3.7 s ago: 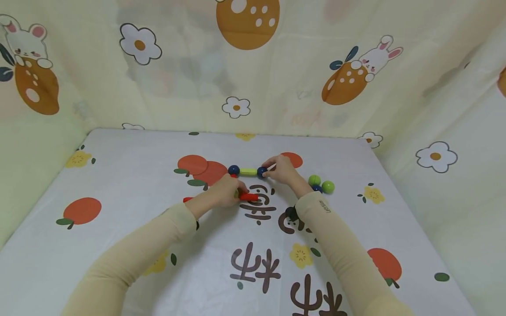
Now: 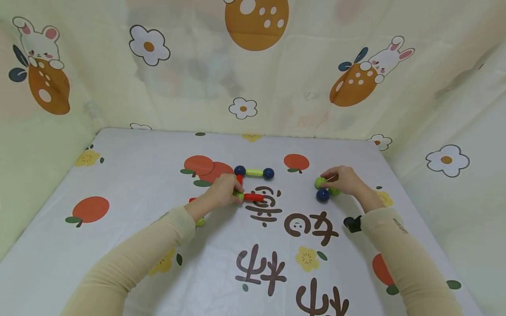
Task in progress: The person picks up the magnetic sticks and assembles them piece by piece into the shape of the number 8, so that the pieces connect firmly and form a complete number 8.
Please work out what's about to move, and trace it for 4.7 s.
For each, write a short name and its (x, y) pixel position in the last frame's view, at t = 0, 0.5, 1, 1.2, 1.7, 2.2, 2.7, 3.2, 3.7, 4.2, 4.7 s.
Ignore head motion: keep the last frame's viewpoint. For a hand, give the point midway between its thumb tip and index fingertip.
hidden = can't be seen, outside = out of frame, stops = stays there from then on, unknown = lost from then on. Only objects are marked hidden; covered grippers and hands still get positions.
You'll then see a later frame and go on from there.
green magnetic ball: (320, 183) (311, 180) (295, 182) (295, 183) (284, 190) (271, 195) stops
left hand: (253, 195) (253, 195) (253, 195) (253, 195) (253, 195) (253, 195) (253, 195) (253, 196) (251, 193) (224, 196) (210, 199)
right hand: (327, 180) (318, 178) (303, 180) (303, 180) (292, 188) (280, 194) stops

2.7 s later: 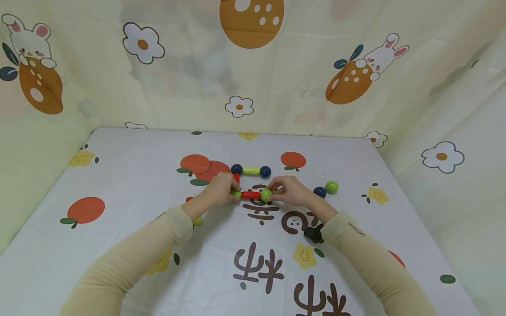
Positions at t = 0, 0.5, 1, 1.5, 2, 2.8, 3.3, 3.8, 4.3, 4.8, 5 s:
red magnetic stick: (189, 198) (189, 198) (192, 199) (195, 200) (197, 201) (200, 196) (211, 186) (231, 177) (252, 175) (259, 179) (260, 180)
left hand: (250, 194) (250, 194) (248, 192) (221, 195) (206, 198) (210, 195) (220, 186) (240, 179) (258, 176) (266, 184) (267, 183)

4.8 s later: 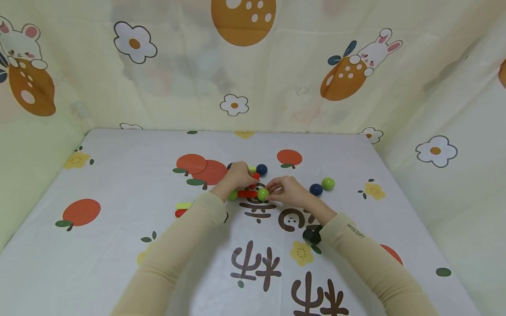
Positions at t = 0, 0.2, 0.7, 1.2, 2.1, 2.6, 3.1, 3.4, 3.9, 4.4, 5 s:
left hand: (262, 182) (264, 182) (269, 182) (269, 183) (248, 189) (242, 191) (241, 185) (241, 184) (230, 186) (206, 201) (201, 203)

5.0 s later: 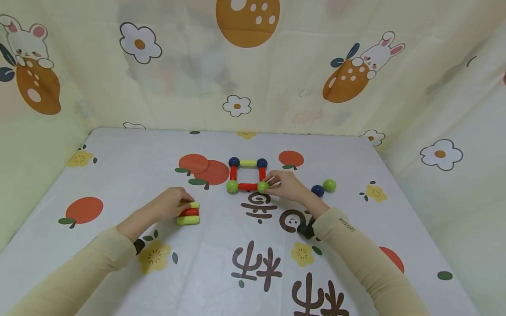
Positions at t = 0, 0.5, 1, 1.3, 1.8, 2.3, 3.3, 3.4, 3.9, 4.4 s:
lime green magnetic stick: (191, 205) (197, 198) (218, 197) (226, 201) (230, 199) (232, 197) stops
left hand: (203, 203) (209, 196) (227, 194) (235, 197) (240, 196) (242, 194) (241, 177) (243, 176) (247, 177) (248, 178)
right hand: (272, 187) (272, 187) (271, 185) (271, 183) (271, 183) (271, 183) (273, 182) (273, 181) (273, 182) (283, 178)

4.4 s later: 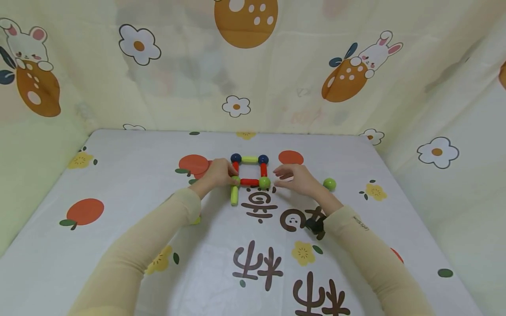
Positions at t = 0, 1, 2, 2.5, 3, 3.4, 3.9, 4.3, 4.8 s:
dark blue magnetic ball: (318, 190) (317, 190) (290, 199) (267, 204) (246, 209) (235, 209) stops
right hand: (283, 178) (321, 188) (298, 197) (275, 202) (254, 206) (244, 207) stops

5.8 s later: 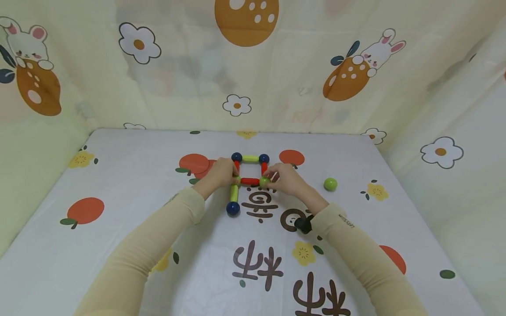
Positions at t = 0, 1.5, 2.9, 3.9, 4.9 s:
red magnetic stick: hidden (197, 212) (191, 213) (224, 195) (250, 206)
left hand: (248, 178) (245, 177) (199, 212) (231, 196) (258, 205)

